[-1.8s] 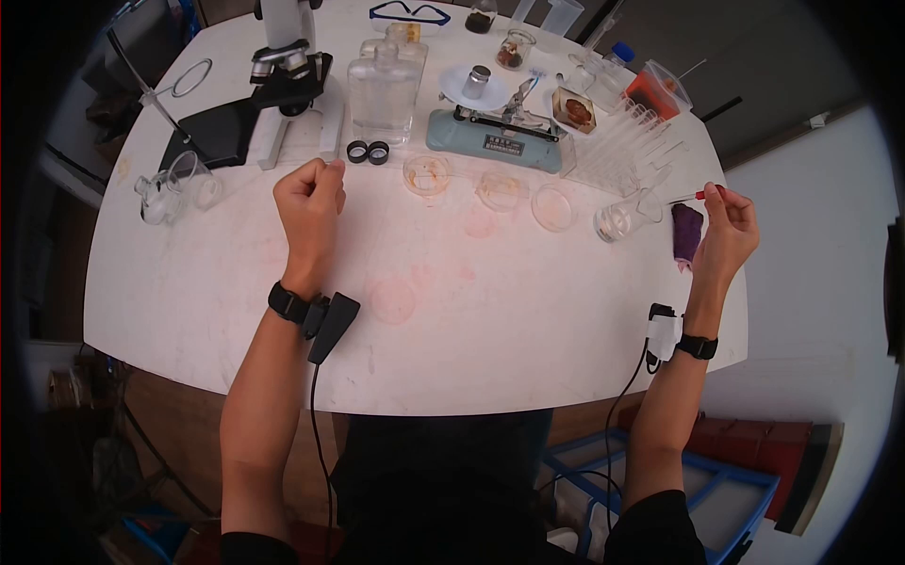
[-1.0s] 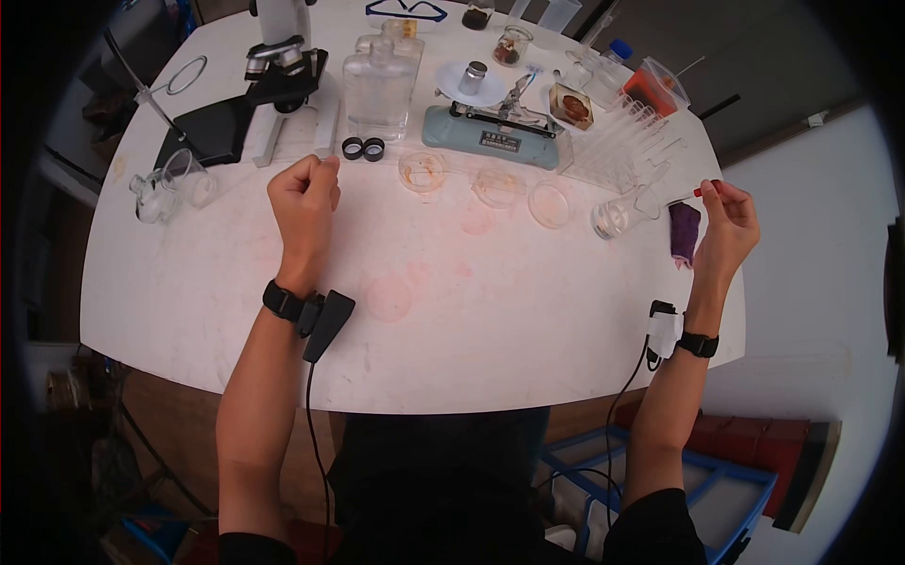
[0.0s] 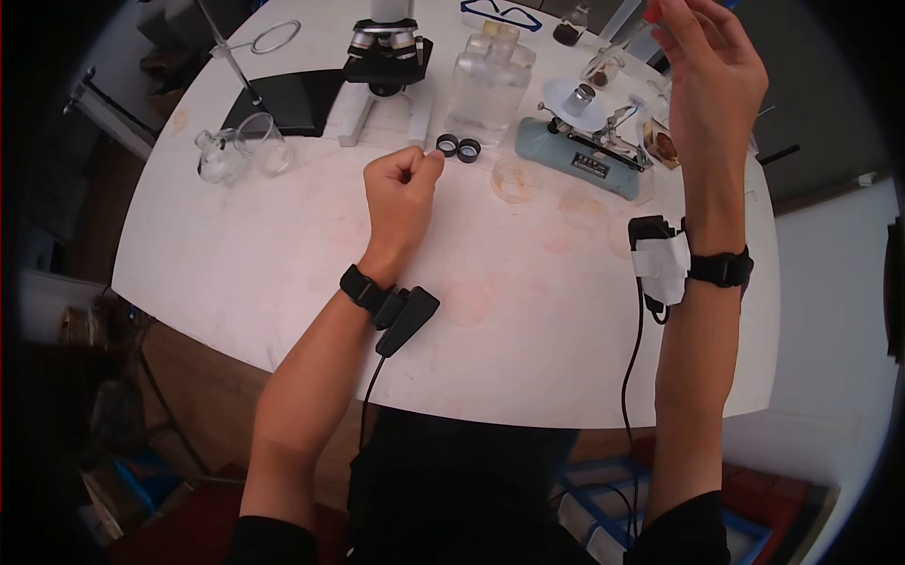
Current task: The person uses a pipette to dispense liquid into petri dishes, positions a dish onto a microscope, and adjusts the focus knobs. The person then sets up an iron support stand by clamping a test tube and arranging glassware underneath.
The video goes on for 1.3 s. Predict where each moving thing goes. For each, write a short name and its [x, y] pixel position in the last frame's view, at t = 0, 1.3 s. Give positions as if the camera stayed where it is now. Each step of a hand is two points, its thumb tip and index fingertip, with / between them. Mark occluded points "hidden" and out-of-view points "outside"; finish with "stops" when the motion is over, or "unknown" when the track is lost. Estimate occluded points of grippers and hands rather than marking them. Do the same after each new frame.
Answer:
glass dropper with red bulb: [629, 32] [513, 13]

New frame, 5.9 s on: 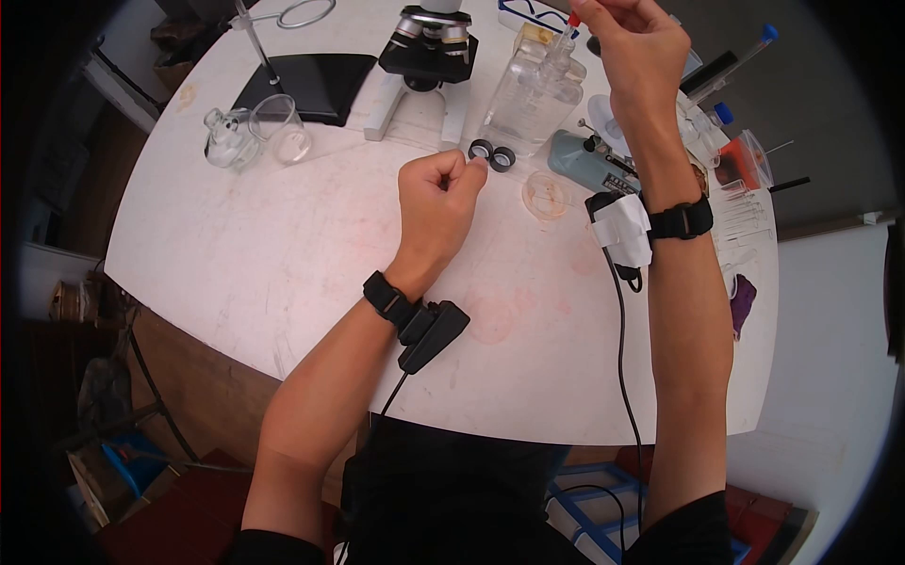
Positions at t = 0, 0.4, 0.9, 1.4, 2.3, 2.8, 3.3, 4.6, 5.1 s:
glass dropper with red bulb: [563, 42] [566, 40] [586, 28] [602, 24] [790, 173] [800, 217] [793, 212] [787, 204] [786, 204]
right hand: outside outside outside outside [828, 171]/[828, 167] [829, 221]/[831, 222] [823, 213]/[825, 214] [816, 203]/[820, 205] unknown

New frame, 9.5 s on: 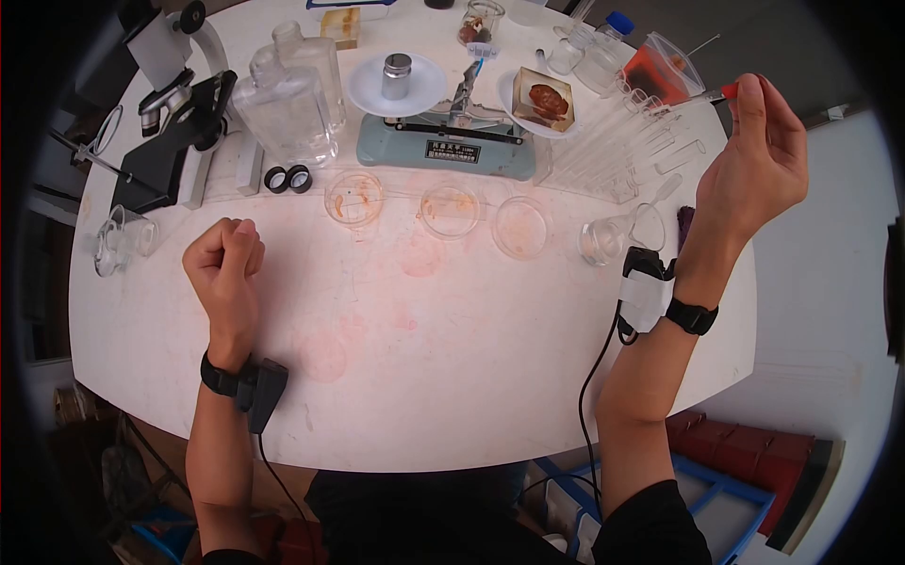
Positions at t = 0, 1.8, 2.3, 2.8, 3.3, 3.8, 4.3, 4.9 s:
glass dropper with red bulb: hidden [702, 99] [700, 99] [700, 100] [698, 99] [744, 120] [710, 246] [634, 257]

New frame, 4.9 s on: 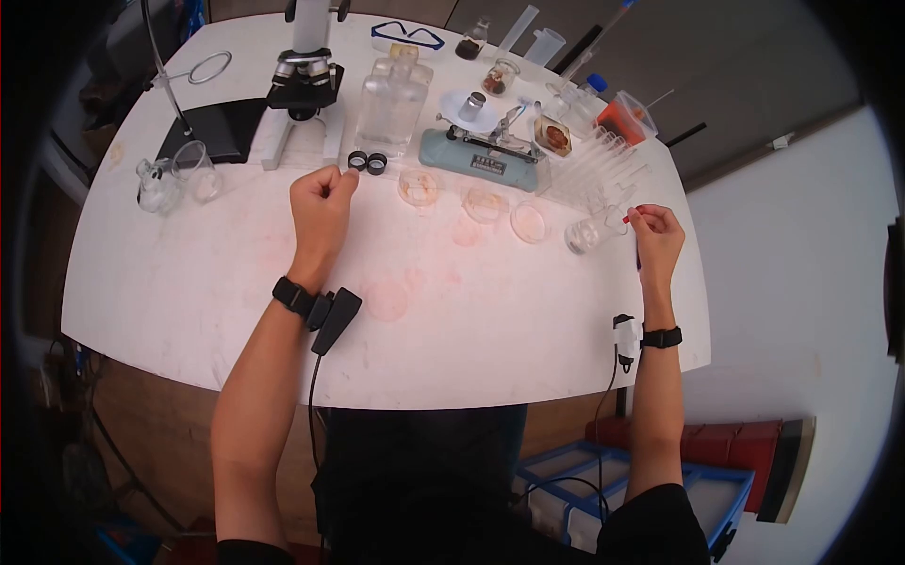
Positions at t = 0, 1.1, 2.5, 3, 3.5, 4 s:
clear plastic pipette: [612, 208] [643, 201] [463, 17] [443, 20] [440, 23] [417, 51]
left hand: [354, 173]/[328, 203] [351, 172]/[328, 203] [481, 285]/[505, 280] [472, 281]/[505, 240] [476, 272]/[507, 231] [477, 254]/[484, 228]
right hand: [635, 209]/[641, 210] [669, 182]/[668, 191] outside outside outside [423, 20]/[434, 22]

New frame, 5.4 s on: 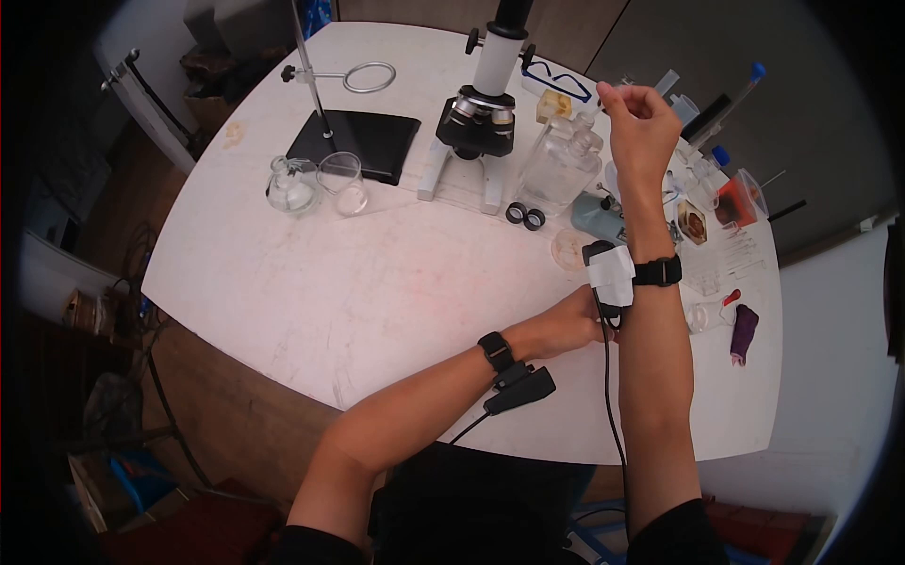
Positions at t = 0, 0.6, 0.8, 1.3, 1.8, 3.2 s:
clear plastic pipette: [588, 116] [595, 121] [596, 121] [597, 116] [599, 119] [734, 177]
left hand: [615, 336]/[632, 308] [614, 336]/[633, 297] [613, 336]/[632, 298] [616, 340]/[638, 300] [615, 351]/[642, 308] [563, 269]/[568, 280]
right hand: [600, 88]/[610, 99] [611, 94]/[613, 95] [612, 93]/[614, 94] [614, 86]/[618, 88] [618, 90]/[621, 91] [776, 165]/[779, 164]

